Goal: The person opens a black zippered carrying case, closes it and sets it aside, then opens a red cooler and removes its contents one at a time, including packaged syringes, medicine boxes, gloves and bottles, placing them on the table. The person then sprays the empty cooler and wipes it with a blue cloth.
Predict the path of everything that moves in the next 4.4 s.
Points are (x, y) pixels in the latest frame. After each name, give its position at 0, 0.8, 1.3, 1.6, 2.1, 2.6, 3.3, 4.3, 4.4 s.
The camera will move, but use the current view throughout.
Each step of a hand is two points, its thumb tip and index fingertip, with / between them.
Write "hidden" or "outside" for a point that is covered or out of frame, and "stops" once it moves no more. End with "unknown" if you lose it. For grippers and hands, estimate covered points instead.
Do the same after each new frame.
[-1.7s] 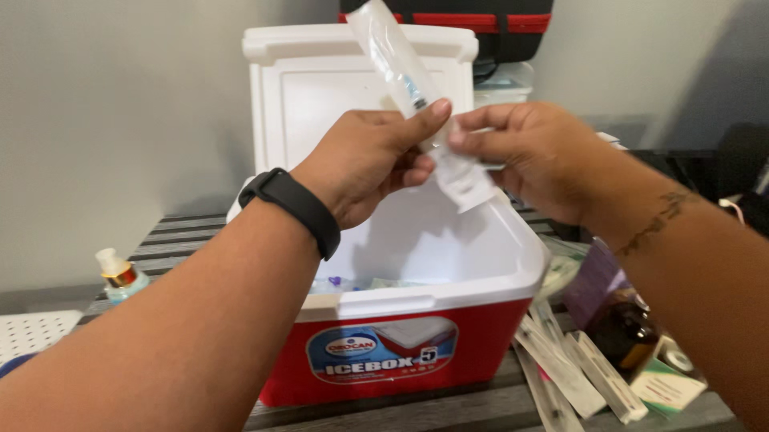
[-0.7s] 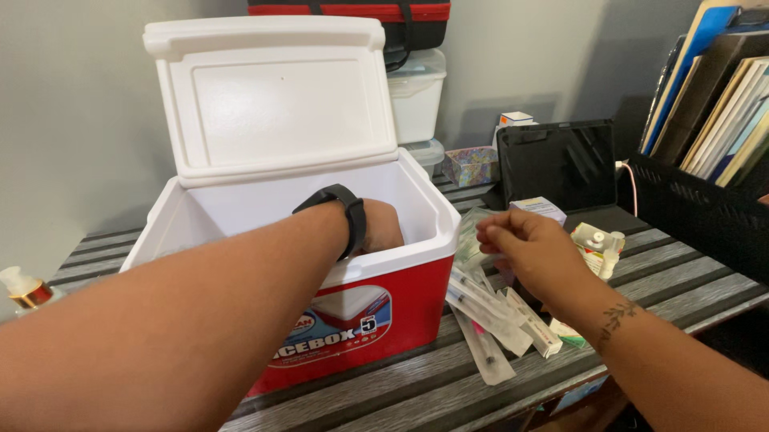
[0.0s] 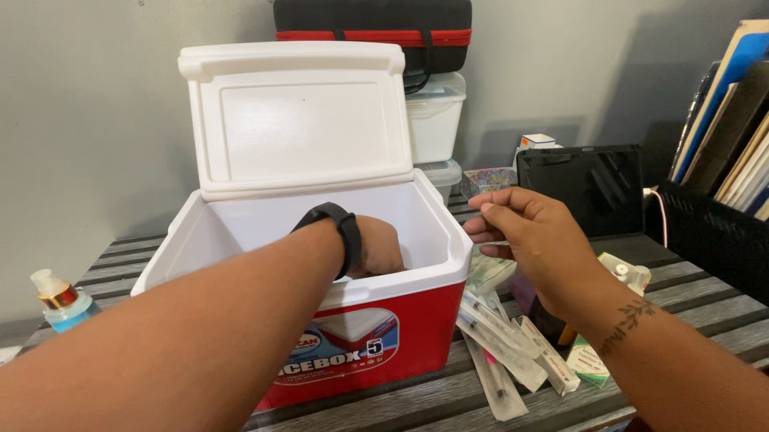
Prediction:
white and green Meropenem box: hidden (406, 233) (492, 186) (544, 197) (596, 241) (633, 286) (661, 354) hidden hidden
left hand: (388, 288)/(389, 283) (389, 212)/(380, 220) (475, 138)/(507, 118) (528, 140)/(520, 162) (576, 221)/(566, 211) (621, 269)/(626, 258) (552, 211)/(557, 212) (299, 307)/(299, 284) (298, 311)/(298, 290)
right hand: (488, 205)/(472, 209) (456, 212)/(448, 196) (487, 199)/(478, 189) (540, 213)/(526, 200) (578, 270)/(601, 221) (618, 317)/(613, 273) (652, 361)/(684, 351) (413, 210)/(409, 206) (411, 208)/(408, 204)

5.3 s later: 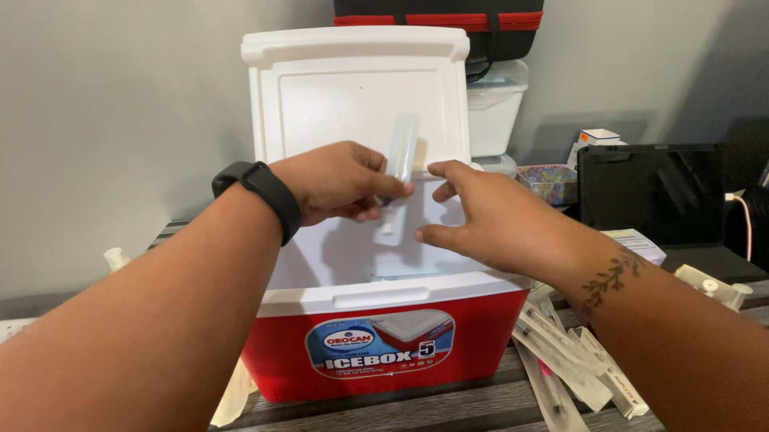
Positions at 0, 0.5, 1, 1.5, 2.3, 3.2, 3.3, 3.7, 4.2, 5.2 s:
packaged cannula with purple cap: (396, 180) (491, 127) (501, 133) (513, 87) (581, 273) (573, 320) stops
packaged cannula with blue cap: hidden hidden (421, 269) (443, 115) (568, 281) (548, 333) stops
left hand: (410, 189)/(397, 200) (408, 266)/(391, 269) (376, 276)/(379, 280) (402, 151)/(418, 152) (395, 203)/(395, 217) (254, 235)/(254, 199) (255, 239)/(251, 200) (266, 239)/(249, 229) (352, 268)/(353, 264) (354, 234)/(340, 225)
right hand: (417, 234)/(430, 174) (485, 164)/(470, 171) (509, 176)/(484, 165) (465, 113)/(452, 127) (575, 297)/(579, 304) (446, 153)/(468, 180) (442, 147)/(465, 169) (451, 146)/(472, 177) (458, 140)/(478, 171) (458, 150)/(473, 176)

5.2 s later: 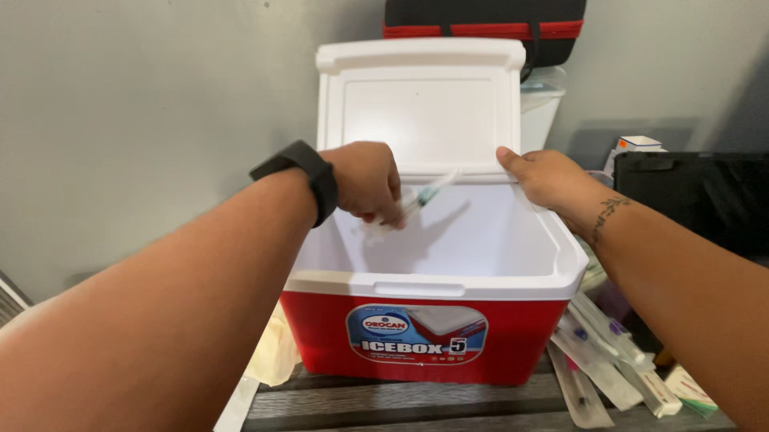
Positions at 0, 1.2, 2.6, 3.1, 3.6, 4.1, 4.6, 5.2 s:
pair of unwrapped syringes: (415, 202) (432, 174) (313, 171) (484, 180) outside outside outside outside
left hand: (397, 228)/(384, 220) (417, 179)/(436, 182) (332, 189)/(330, 210) (503, 196)/(491, 217) outside/(766, 230) outside outside/(752, 252) (449, 173)/(428, 199)
right hand: (501, 151)/(513, 178) (464, 149)/(436, 168) (349, 168)/(339, 197) (507, 163)/(492, 186) outside/(767, 198) outside outside (573, 140)/(574, 160)

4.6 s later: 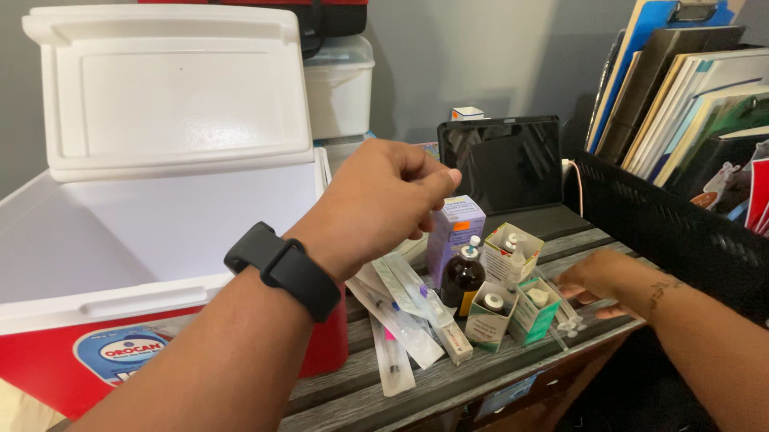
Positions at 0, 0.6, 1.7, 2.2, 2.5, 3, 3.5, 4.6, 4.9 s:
red cooler with white lid: (162, 258) (162, 258) (175, 249) (181, 250) (206, 254) (231, 265) (184, 263) stops
red and white tape roll: hidden hidden (158, 297) (151, 293) (147, 290) (149, 239) (233, 183) (538, 207) (585, 263)
blue bandage roll: hidden hidden (153, 319) (163, 284) (169, 261) (181, 216) (263, 164) (572, 179) (602, 235)
left hand: (456, 174)/(446, 200) (163, 155)/(148, 185) (184, 291)/(168, 269) (185, 314)/(182, 297) (187, 291)/(176, 279) (187, 209)/(177, 216) (252, 127)/(283, 161) (563, 230)/(532, 178) (506, 181)/(489, 148)
right hand: (554, 277)/(558, 287) (331, 114)/(349, 135) (283, 97)/(288, 123) (278, 98)/(288, 124) (277, 100)/(296, 138) (283, 117)/(304, 144) (266, 187)/(274, 150) (556, 189)/(532, 182) (577, 250)/(605, 229)

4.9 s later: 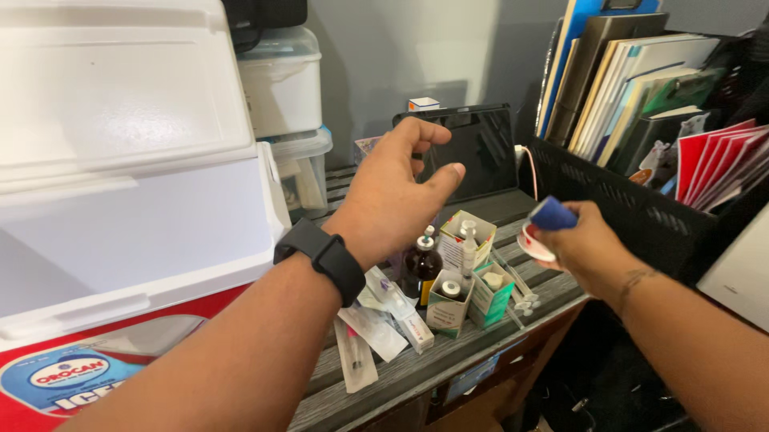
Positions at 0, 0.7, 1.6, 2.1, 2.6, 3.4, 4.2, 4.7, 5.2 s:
red cooler with white lid: (126, 270) (126, 270) (126, 270) (103, 289) (76, 276) (68, 277) (77, 279) (111, 286) (16, 326)
red and white tape roll: (540, 244) (536, 271) stops
white thermometer with green end: outside outside outside outside outside hidden hidden (129, 269) outside
flat pink pouch: (89, 303) (89, 303) (89, 303) (89, 303) (89, 303) hidden hidden (28, 301) outside
left hand: (460, 171)/(441, 139) (433, 167)/(423, 151) (183, 137)/(190, 143) (72, 273)/(70, 287) (197, 331)/(194, 303) (138, 341)/(134, 334) (227, 337)/(233, 323) (177, 316)/(199, 313) (51, 106)/(101, 133)
right hand: (532, 232)/(555, 210) (536, 224)/(544, 218) (310, 89)/(311, 99) (207, 114)/(231, 144) (205, 101)/(215, 131) (194, 107)/(206, 133) (197, 108)/(203, 134) (201, 115)/(219, 146) (186, 69)/(210, 77)

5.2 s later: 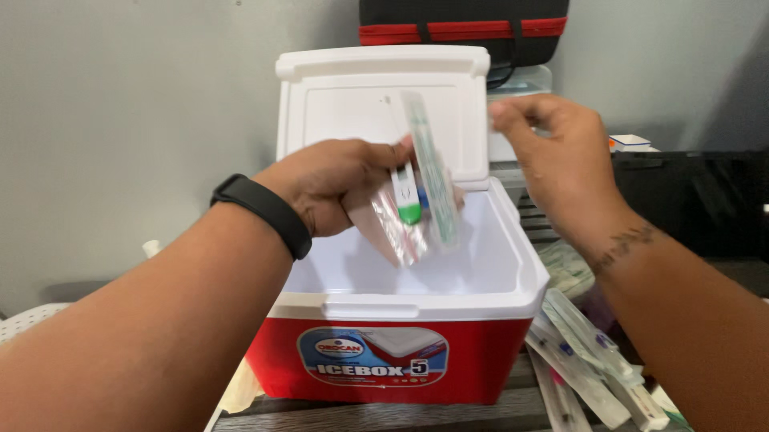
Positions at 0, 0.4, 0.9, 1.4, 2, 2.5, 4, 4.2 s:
white thermometer with green end: (402, 178) (465, 186) (438, 225) (430, 209) (602, 244) (557, 384) outside outside
flat pink pouch: (387, 222) (456, 231) (410, 211) (400, 197) (582, 304) hidden hidden (432, 355)
clear bag with cotton: hidden (509, 227) (529, 209) (507, 199) (661, 238) (649, 294) (557, 384) (547, 399)
packaged cannula with blue cap: (430, 168) (487, 165) (582, 197) (551, 190) (734, 245) (732, 289) (670, 326) (663, 320)
left hand: (408, 141)/(422, 161) (460, 130)/(471, 157) (464, 210)/(441, 222) (450, 203)/(424, 216) (614, 223)/(594, 258) (549, 390)/(534, 367) (537, 356)/(537, 356) (538, 381)/(546, 373)
right hand: (495, 114)/(495, 118) (489, 180)/(482, 191) (581, 182)/(550, 189) (554, 170)/(525, 175) (712, 212)/(661, 206) (710, 272)/(666, 250) (640, 319)/(606, 324) (635, 305)/(610, 324)

